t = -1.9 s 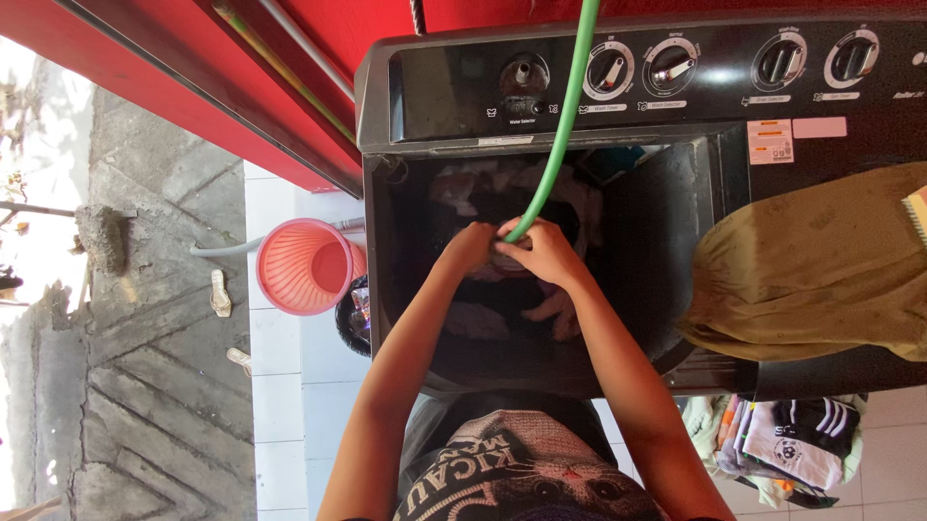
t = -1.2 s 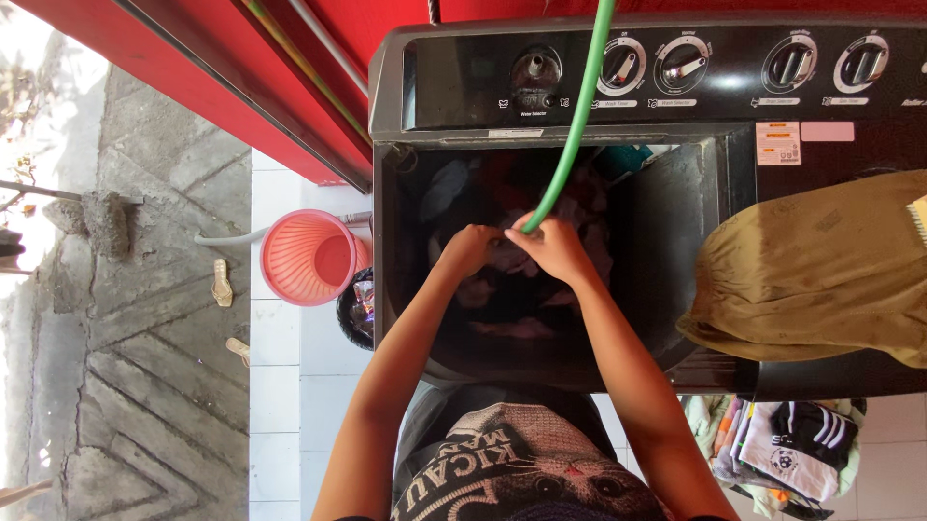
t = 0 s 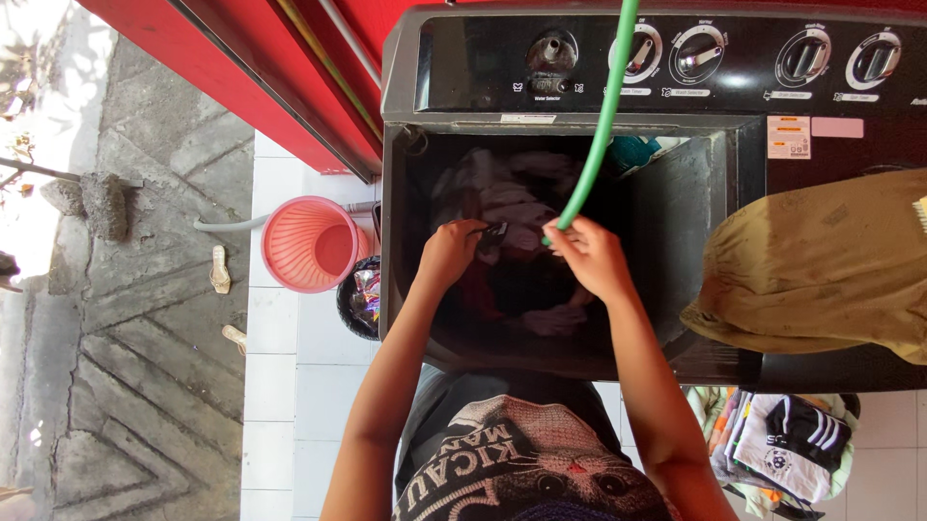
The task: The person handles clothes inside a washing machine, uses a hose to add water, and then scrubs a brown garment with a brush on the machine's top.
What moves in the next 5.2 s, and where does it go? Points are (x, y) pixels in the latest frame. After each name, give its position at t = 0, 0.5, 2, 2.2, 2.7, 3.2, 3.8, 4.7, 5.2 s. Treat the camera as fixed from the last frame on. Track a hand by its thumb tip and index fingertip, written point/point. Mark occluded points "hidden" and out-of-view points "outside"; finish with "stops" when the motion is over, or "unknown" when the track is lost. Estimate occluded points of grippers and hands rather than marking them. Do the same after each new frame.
green water hose: (605, 124) (588, 118) (588, 147) (593, 144) (651, 125) (635, 133) (626, 90) stops
small plastic sachet: (492, 232) (502, 245) (353, 290) (370, 289) hidden hidden hidden hidden hidden
bunch of wet pink and dark clothes: (514, 246) (514, 246) (514, 246) (514, 246) (514, 246) (514, 246) (514, 246) (545, 238) (547, 241)
left hand: (478, 234)/(482, 225) (495, 247)/(500, 239) (353, 298)/(353, 290) (363, 295)/(358, 285) (399, 236)/(398, 218) (489, 242)/(491, 225) (491, 234)/(492, 210) (505, 266)/(506, 215) (507, 269)/(509, 228)
right hand: (550, 232)/(548, 225) (528, 222)/(527, 215) (533, 204)/(535, 197) (537, 203)/(538, 198) (612, 225)/(614, 220) (590, 232)/(591, 223) (587, 217)/(580, 214) (544, 261)/(539, 247) (596, 289)/(593, 290)

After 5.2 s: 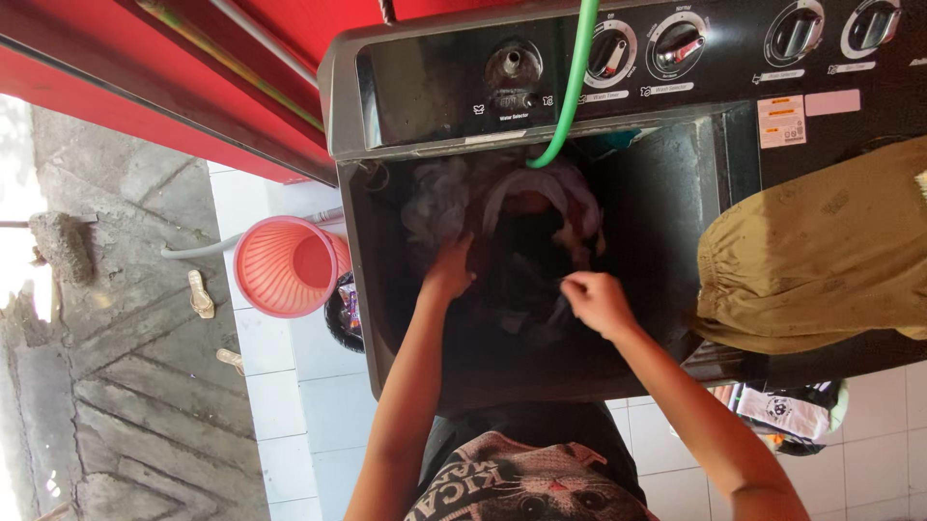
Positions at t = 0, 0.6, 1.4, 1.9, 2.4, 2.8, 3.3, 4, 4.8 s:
right hand: (565, 285)/(563, 286) (577, 222)/(564, 211) (598, 246)/(581, 236) (584, 243)/(569, 236) (575, 245)/(557, 240) (572, 245)/(554, 240) (572, 245)/(554, 240) (570, 246)/(551, 242) (500, 276)/(515, 233)

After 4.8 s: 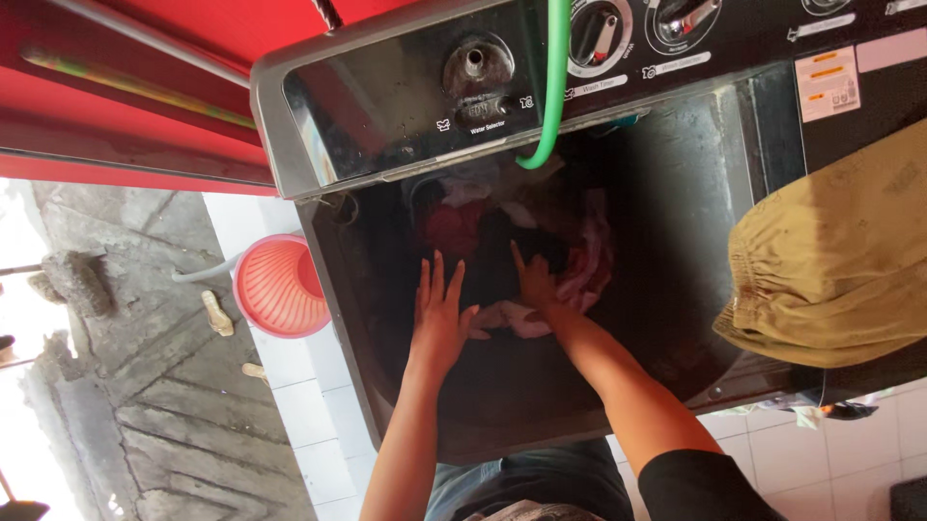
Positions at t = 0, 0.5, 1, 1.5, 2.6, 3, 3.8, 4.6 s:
dark blue garment: (536, 249) (554, 291) (636, 202) hidden hidden hidden hidden hidden
right hand: (508, 286)/(520, 239) (562, 313)/(561, 284) (643, 222)/(676, 175) (539, 267)/(532, 246) (572, 274)/(582, 233) (574, 273)/(582, 231) (574, 273)/(571, 236) (563, 285)/(554, 251)

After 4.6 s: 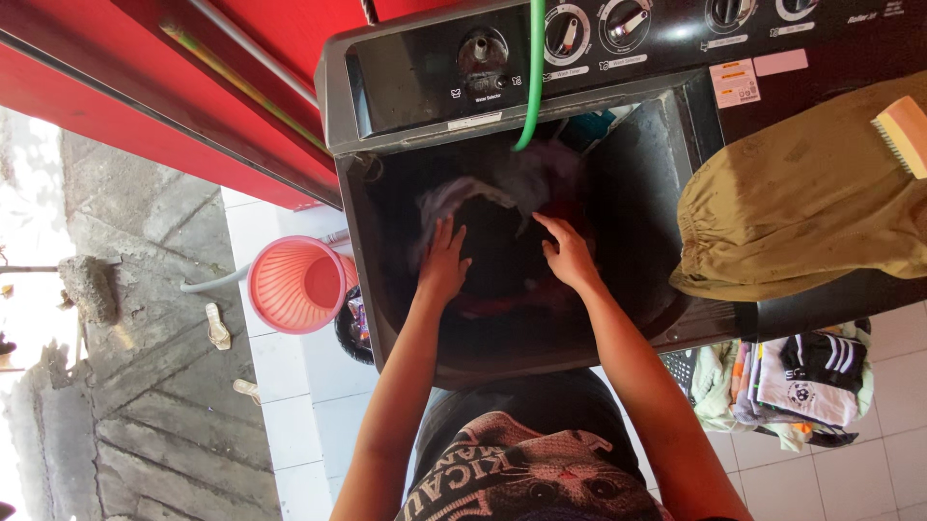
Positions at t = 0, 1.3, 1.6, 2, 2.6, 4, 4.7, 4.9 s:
left hand: (469, 261)/(464, 225) (468, 262)/(458, 223) (466, 264)/(458, 228) (464, 263)/(456, 229) (451, 256)/(442, 224) (465, 267)/(462, 230) (475, 265)/(467, 233) (475, 264)/(470, 238)
right hand: (543, 244)/(536, 214) (541, 245)/(542, 212) (559, 238)/(559, 209) (521, 214)/(542, 175) (534, 225)/(531, 193) (559, 248)/(541, 238) (546, 247)/(539, 240) (545, 245)/(540, 239)

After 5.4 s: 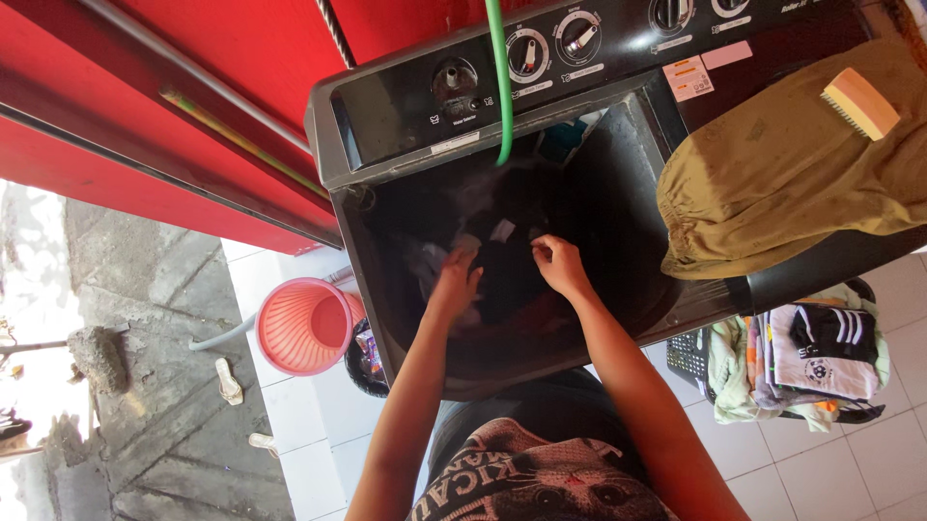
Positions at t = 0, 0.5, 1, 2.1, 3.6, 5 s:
left hand: (481, 268)/(475, 248) (469, 258)/(471, 246) (469, 256)/(470, 244) (460, 260)/(464, 246) (431, 220)/(428, 205) (486, 255)/(473, 233)
right hand: (534, 250)/(532, 243) (536, 248)/(533, 238) (538, 244)/(534, 234) (554, 244)/(559, 214) (519, 295)/(517, 269) (584, 244)/(574, 237)

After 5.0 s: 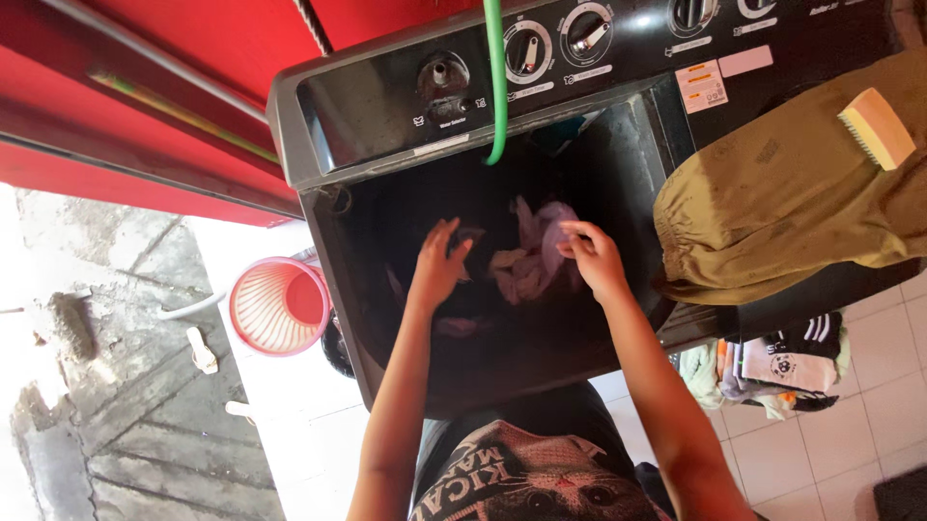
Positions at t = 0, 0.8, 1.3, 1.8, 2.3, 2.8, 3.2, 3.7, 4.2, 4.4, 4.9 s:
green water hose: (498, 82) (498, 82) (498, 82) (498, 82) (499, 88) (517, 106) (500, 119) (494, 120) (503, 117) (514, 120) (543, 122)
left hand: (467, 244)/(455, 220) (467, 269)/(444, 227) (469, 267)/(449, 225) (453, 250)/(440, 224) (439, 228)/(437, 212) (464, 227)/(473, 211) (476, 223)/(480, 211) (461, 222)/(477, 203) (461, 233)/(483, 221) (476, 238)/(497, 221) (503, 226)/(515, 191)
right hand: (567, 236)/(558, 227) (567, 241)/(562, 234) (553, 240)/(553, 226) (502, 170)/(515, 138) (488, 203)/(475, 192) (528, 214)/(511, 206) (493, 231)/(480, 222) (491, 225)/(479, 219) (477, 217)/(480, 206) (475, 226)/(471, 216) (536, 223)/(533, 213)

